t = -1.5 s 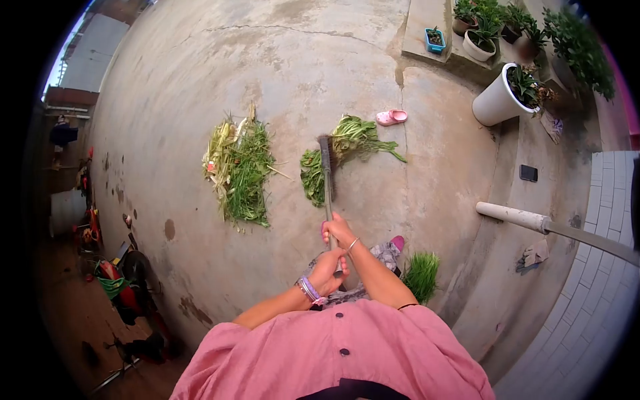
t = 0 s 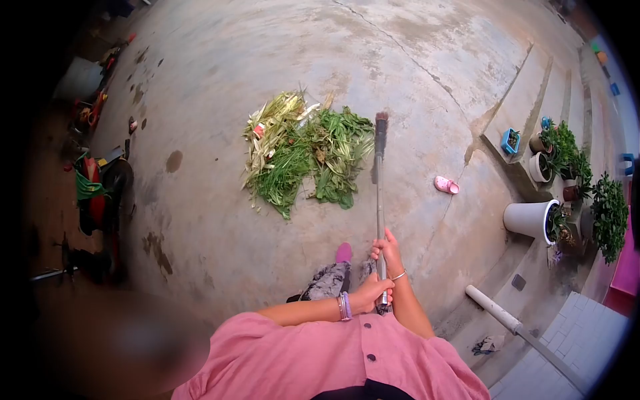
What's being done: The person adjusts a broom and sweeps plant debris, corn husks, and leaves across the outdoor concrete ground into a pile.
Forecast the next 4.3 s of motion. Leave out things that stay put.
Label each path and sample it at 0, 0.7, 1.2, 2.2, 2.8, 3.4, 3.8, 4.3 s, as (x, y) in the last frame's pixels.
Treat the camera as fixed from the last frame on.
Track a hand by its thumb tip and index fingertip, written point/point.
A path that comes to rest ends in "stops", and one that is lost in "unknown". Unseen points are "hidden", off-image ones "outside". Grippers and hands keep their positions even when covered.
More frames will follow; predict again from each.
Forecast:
long-handled broom: (380, 195) (302, 164) (327, 156) (183, 210) (181, 208) (139, 175) (151, 160) (164, 137)
pile of green leaves and stalks: (338, 155) (320, 124) (310, 155) stops
left hand: (393, 283)/(389, 282) (345, 208)/(343, 211) (358, 230)/(353, 230) (205, 265)/(204, 267) (182, 219)/(179, 223) (138, 199)/(137, 201) (144, 170)/(142, 171) (134, 186)/(139, 186)
right hand: (376, 243)/(383, 226) (317, 200)/(317, 193) (343, 204)/(348, 190) (201, 244)/(213, 225) (200, 226)/(201, 228) (149, 194)/(153, 189) (159, 170)/(159, 171) (156, 168)/(173, 163)

